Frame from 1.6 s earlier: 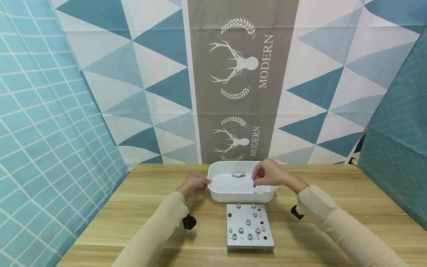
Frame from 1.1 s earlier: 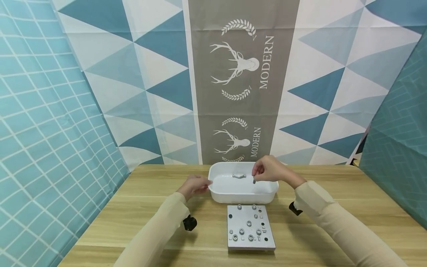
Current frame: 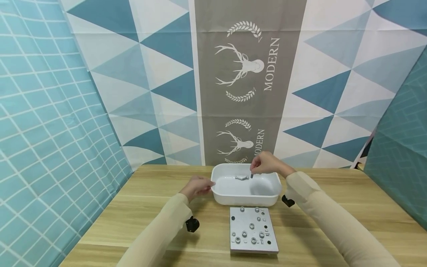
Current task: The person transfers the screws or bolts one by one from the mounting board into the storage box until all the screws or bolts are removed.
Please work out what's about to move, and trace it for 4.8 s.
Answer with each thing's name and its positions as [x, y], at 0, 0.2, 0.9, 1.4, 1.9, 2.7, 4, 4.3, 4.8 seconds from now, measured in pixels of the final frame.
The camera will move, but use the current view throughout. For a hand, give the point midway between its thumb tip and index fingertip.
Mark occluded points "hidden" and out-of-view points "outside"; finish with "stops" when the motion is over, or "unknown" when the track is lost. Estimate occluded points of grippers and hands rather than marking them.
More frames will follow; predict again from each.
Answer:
small silver bolt: [252, 175] [250, 174] [250, 173] [249, 172] [246, 174] [224, 180] stops
right hand: [250, 173] [248, 171] [246, 169] [244, 169] [244, 172] [247, 173] [248, 181] [248, 183] [248, 191]

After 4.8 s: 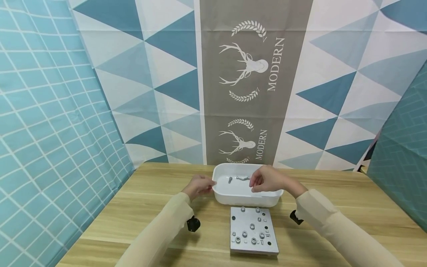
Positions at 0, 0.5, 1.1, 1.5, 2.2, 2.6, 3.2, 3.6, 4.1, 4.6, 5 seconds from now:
small silver bolt: [259, 219] [259, 219] [259, 219] [259, 219] [259, 218] [259, 218] [259, 219] [258, 218] [258, 218] [259, 215] [258, 209]
right hand: [250, 191] [251, 197] [254, 208] [255, 219] [256, 221] [256, 222] [255, 222] [255, 220] [255, 218] [256, 213] [254, 206]

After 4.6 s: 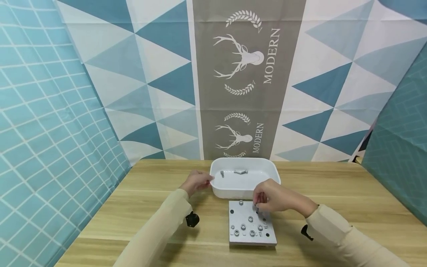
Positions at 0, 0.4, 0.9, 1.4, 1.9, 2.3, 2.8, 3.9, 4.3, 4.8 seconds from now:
small silver bolt: [257, 209] [255, 203] [250, 188] [244, 175] [244, 170] [245, 166] [240, 163] [240, 165] [244, 176] [244, 176]
right hand: [254, 207] [252, 200] [248, 186] [243, 173] [242, 167] [242, 163] [238, 160] [238, 163] stops

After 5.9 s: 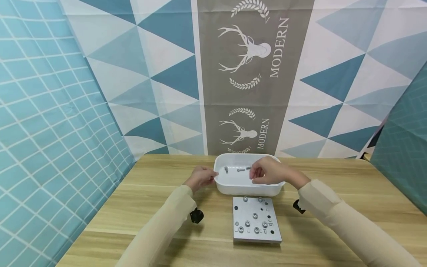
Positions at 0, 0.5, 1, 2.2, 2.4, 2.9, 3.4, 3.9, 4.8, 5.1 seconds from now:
right hand: [251, 182] [252, 197] [249, 206] [252, 221] [253, 221] [253, 221] [252, 221] [252, 219] stops

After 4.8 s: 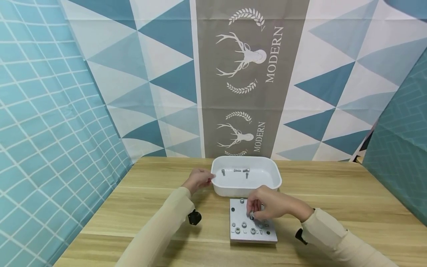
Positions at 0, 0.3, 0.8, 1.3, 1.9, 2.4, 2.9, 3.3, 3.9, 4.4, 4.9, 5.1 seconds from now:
large silver bolt: [252, 215] [251, 215] [251, 214] [252, 213] [252, 210] [252, 205] [252, 200] [252, 194] [249, 186] [249, 183] [248, 178] [248, 177]
right hand: [248, 216] [249, 216] [248, 214] [249, 212] [248, 208] [249, 203] [249, 197] [249, 192] [247, 184] [248, 180] [245, 175] [246, 174]

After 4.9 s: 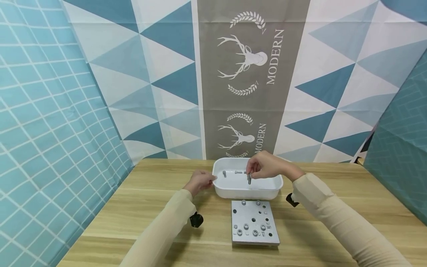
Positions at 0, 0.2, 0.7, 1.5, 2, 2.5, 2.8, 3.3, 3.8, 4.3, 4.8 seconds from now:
large silver bolt: [250, 179] [250, 178] [248, 174] [244, 169] [245, 169] [245, 170] [248, 181] stops
right hand: [247, 176] [247, 175] [246, 171] [242, 165] [242, 165] [244, 166] [245, 166] [248, 170] [249, 174] [251, 182] [254, 194]

